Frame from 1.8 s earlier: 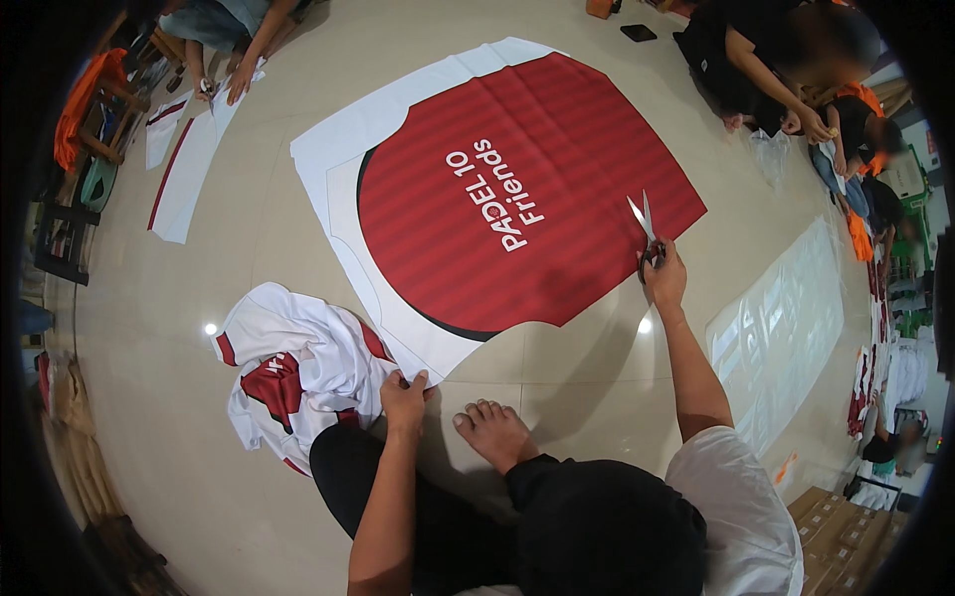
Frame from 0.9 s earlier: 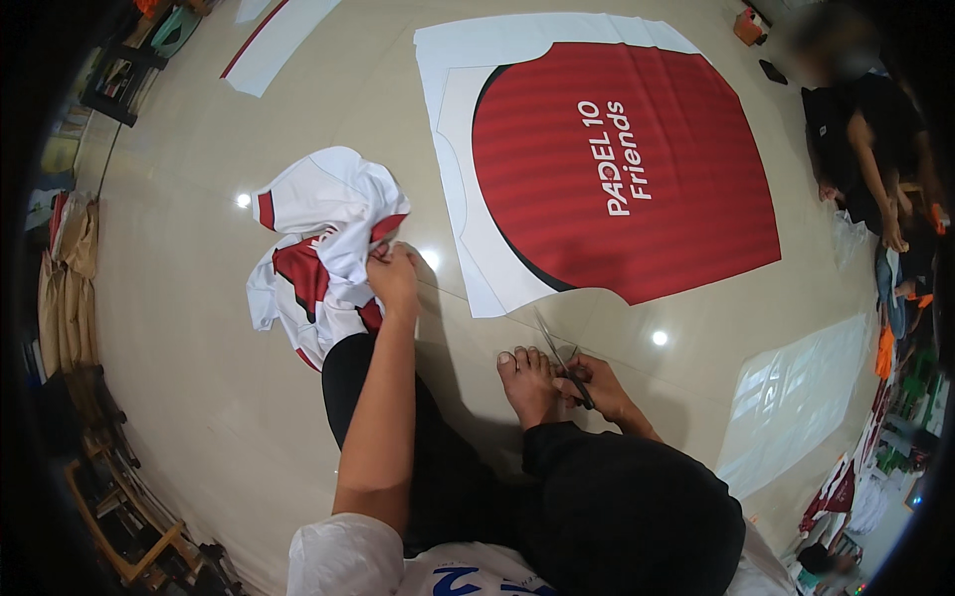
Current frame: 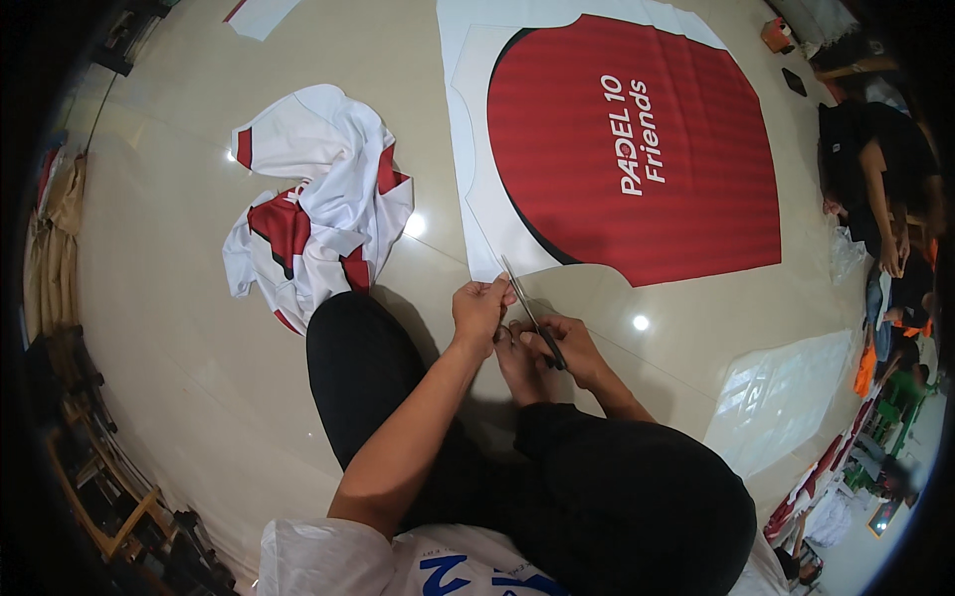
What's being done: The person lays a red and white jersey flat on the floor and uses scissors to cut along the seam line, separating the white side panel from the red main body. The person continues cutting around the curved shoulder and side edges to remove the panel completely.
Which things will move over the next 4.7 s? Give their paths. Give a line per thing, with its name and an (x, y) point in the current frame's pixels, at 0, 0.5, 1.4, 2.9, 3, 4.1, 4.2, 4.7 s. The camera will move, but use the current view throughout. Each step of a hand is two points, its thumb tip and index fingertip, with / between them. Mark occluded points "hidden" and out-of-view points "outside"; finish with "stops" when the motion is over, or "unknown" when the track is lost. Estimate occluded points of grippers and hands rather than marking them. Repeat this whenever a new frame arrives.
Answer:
black-handled scissors: (533, 317) (530, 315) (530, 315) (519, 292) (519, 292) (515, 284) stops
right hand: (524, 335)/(525, 332) (523, 334)/(519, 329) (521, 331)/(520, 328) (510, 309)/(512, 310) (509, 309)/(511, 310) (506, 300)/(508, 302) stops

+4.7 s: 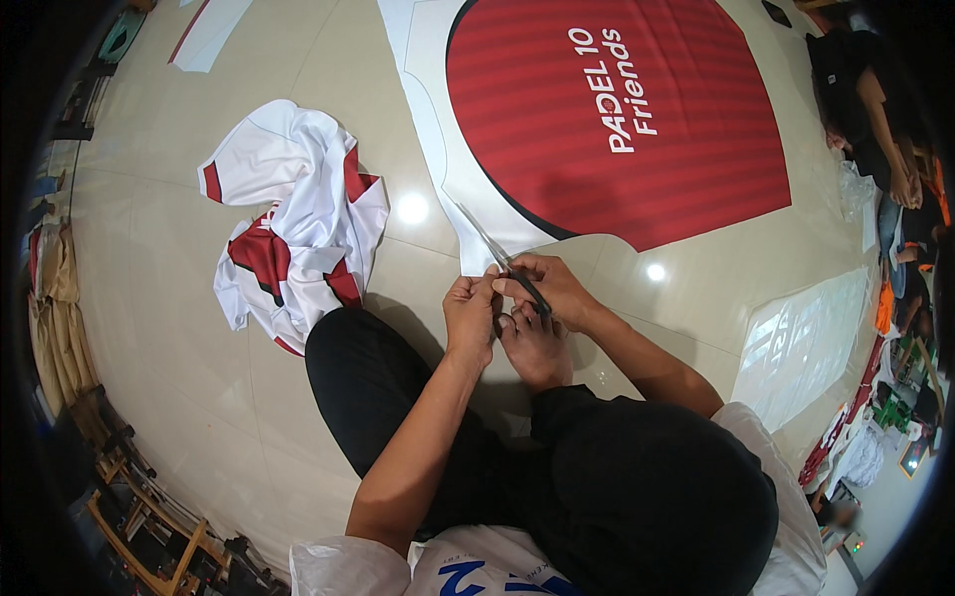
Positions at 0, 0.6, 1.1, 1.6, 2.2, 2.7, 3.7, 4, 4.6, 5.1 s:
black-handled scissors: (506, 264) (505, 263) (502, 257) (499, 250) (498, 247) (497, 245) (489, 231) (488, 228) (485, 224) (483, 222)
right hand: (499, 284)/(507, 286) (500, 283)/(513, 281) (497, 277)/(510, 276) (492, 269)/(508, 268) (491, 266)/(508, 266) (489, 261)/(508, 263) (479, 250)/(498, 250) (479, 248)/(496, 247) (476, 242)/(494, 242) (472, 239)/(491, 238)

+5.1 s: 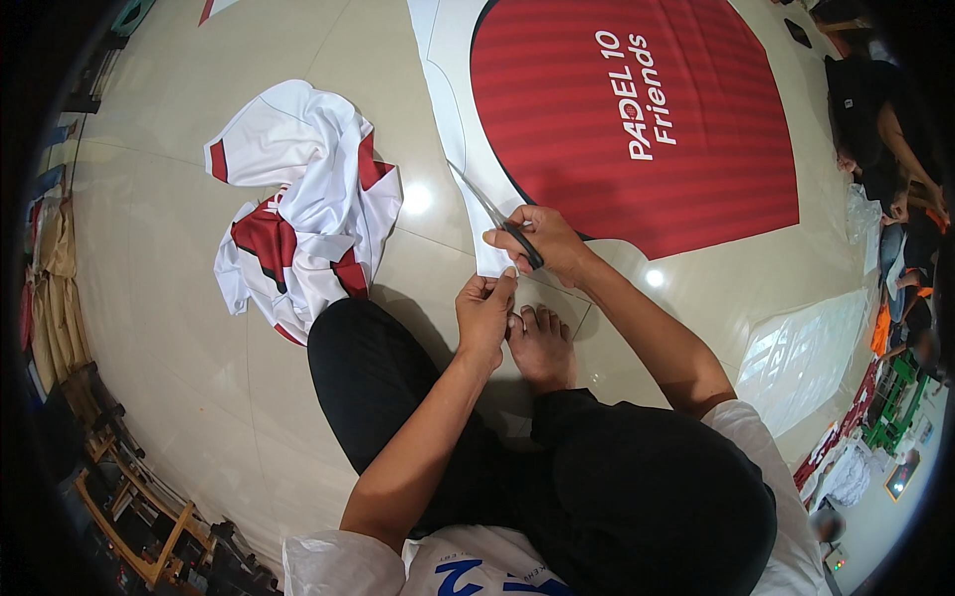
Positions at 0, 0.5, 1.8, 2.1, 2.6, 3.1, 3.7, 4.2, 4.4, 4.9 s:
black-handled scissors: (498, 219) (495, 214) (752, 159) (747, 116) (762, 112) (744, 59) (725, 106) (605, 270) (568, 312) (567, 294)
red and white printed jersey panel: (630, 100) (631, 100) (631, 95) (625, 113) (631, 118) (596, 59) (598, 74) (608, 66) stops
left hand: (511, 270)/(509, 280) (512, 269)/(510, 278) (469, 149)/(444, 106) (522, 270)/(471, 221) (536, 54)/(521, 7) outside (499, 122)/(487, 75) (541, 250)/(517, 238) (535, 241)/(529, 235) (534, 232)/(525, 237)
right hand: (487, 236)/(505, 236) (484, 231)/(504, 231) (731, 161)/(761, 162) (728, 125)/(757, 114) (740, 112)/(767, 114) (723, 60)/(753, 59) (700, 105)/(730, 108) (585, 295)/(592, 279) (558, 335)/(557, 324) (558, 312)/(555, 304)

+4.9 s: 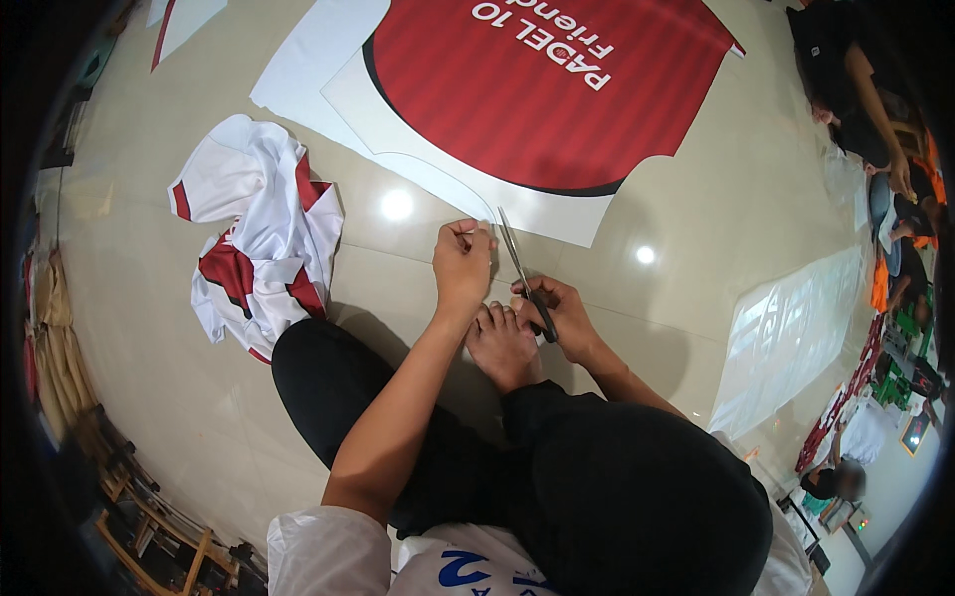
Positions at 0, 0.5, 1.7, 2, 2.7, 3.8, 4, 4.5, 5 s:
black-handled scissors: (525, 283) (512, 267) (511, 259) (512, 257) (513, 251) (516, 244) (515, 244) (520, 233) (518, 230)
red and white printed jersey panel: (543, 43) (547, 62) (542, 70) stops
right hand: (517, 303)/(515, 294) (500, 288)/(501, 283) (499, 281)/(502, 276) (500, 278)/(503, 274) (503, 272)/(505, 268) (506, 264)/(511, 258) (506, 265)/(512, 258) (515, 257)/(521, 252) (513, 255)/(520, 248)

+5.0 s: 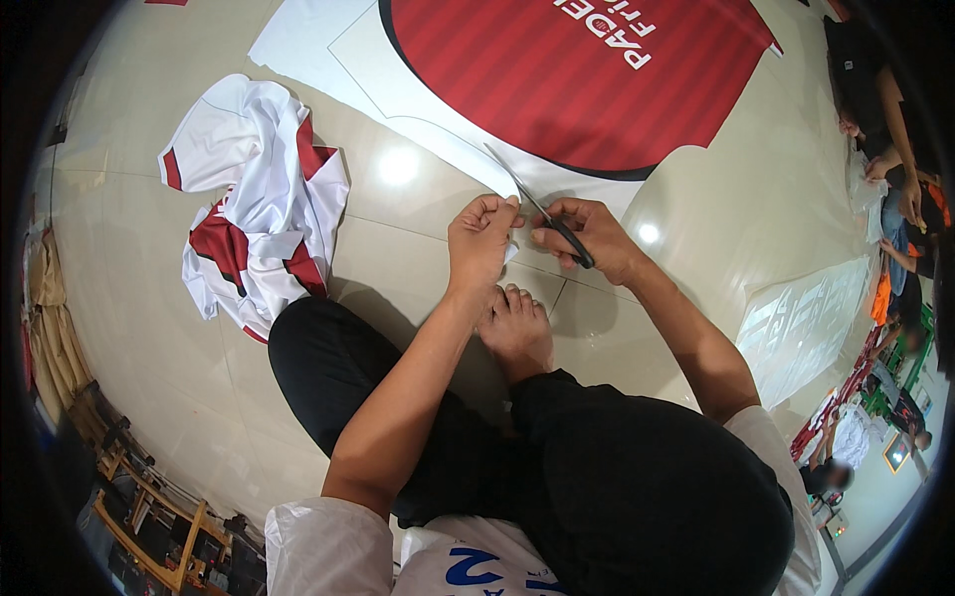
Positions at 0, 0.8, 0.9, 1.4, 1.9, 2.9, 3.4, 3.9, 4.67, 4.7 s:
black-handled scissors: (540, 210) (538, 199) (538, 195) (535, 190) (531, 184) (523, 172) (520, 164) (516, 162) (508, 154) (508, 154)
right hand: (534, 237)/(540, 228) (534, 227)/(544, 219) (535, 224)/(544, 216) (534, 218)/(541, 211) (531, 210)/(537, 203) (524, 199)/(531, 191) (519, 189)/(528, 185) (514, 188)/(522, 182) stops

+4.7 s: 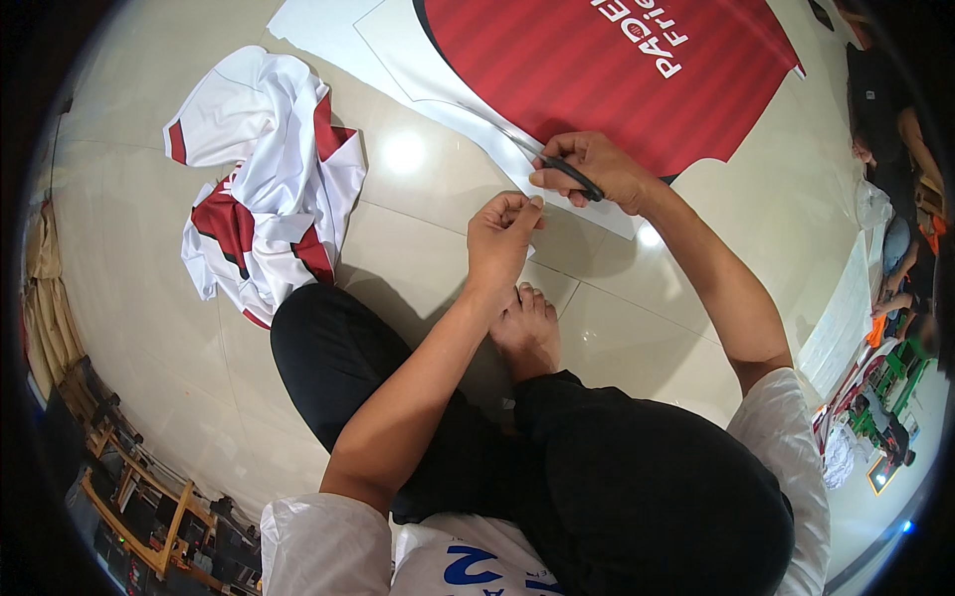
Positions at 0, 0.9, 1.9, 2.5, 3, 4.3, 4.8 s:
black-handled scissors: (533, 150) (528, 144) (524, 134) (520, 128) (516, 123) (503, 113) (499, 109)
right hand: (533, 180)/(543, 174) (523, 170)/(535, 164) (519, 157)/(532, 155) (514, 148)/(524, 148) (513, 147)/(525, 146) (506, 139)/(518, 133) (502, 134)/(518, 131)

